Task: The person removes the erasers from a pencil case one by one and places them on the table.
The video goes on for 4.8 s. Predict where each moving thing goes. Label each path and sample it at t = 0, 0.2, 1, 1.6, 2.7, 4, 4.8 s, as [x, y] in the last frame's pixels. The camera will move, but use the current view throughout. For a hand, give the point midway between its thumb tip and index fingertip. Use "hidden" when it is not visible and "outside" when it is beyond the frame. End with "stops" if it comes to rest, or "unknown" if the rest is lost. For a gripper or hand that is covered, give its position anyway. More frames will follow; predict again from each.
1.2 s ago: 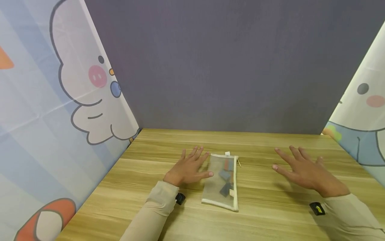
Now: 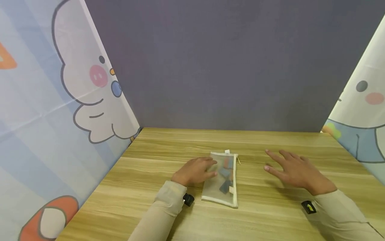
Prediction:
left hand: [218, 170] [219, 168] [222, 170] [221, 176] [223, 175] [229, 174] [230, 176]
right hand: [269, 162] [269, 164] [260, 168] [251, 171] [244, 162] [244, 159] [239, 162]

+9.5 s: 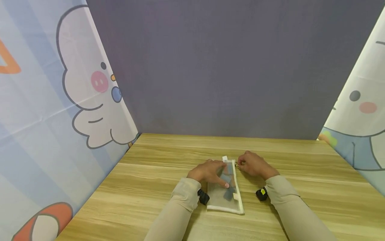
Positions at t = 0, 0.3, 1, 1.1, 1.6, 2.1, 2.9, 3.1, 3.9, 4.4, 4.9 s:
right hand: [240, 170] [241, 171] [242, 173] [242, 174] [242, 176] [242, 178] [244, 186] [244, 188] [248, 191] stops

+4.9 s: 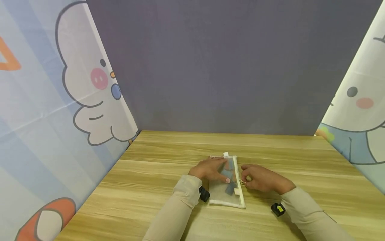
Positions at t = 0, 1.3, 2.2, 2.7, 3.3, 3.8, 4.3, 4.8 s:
right hand: [248, 188] [244, 183] [247, 185] [248, 192] [252, 203] stops

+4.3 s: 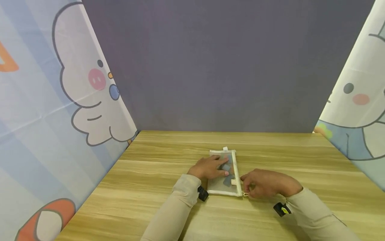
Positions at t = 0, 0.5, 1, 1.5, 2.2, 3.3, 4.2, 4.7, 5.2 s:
right hand: [251, 201] [249, 200] [246, 195] [243, 181] [240, 173] stops

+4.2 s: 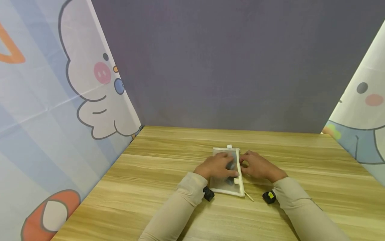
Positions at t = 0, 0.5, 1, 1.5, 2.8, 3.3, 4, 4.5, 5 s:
left hand: [238, 167] [242, 169] [242, 169] [241, 164] [239, 164] [236, 164] [230, 160] [225, 161] [222, 162]

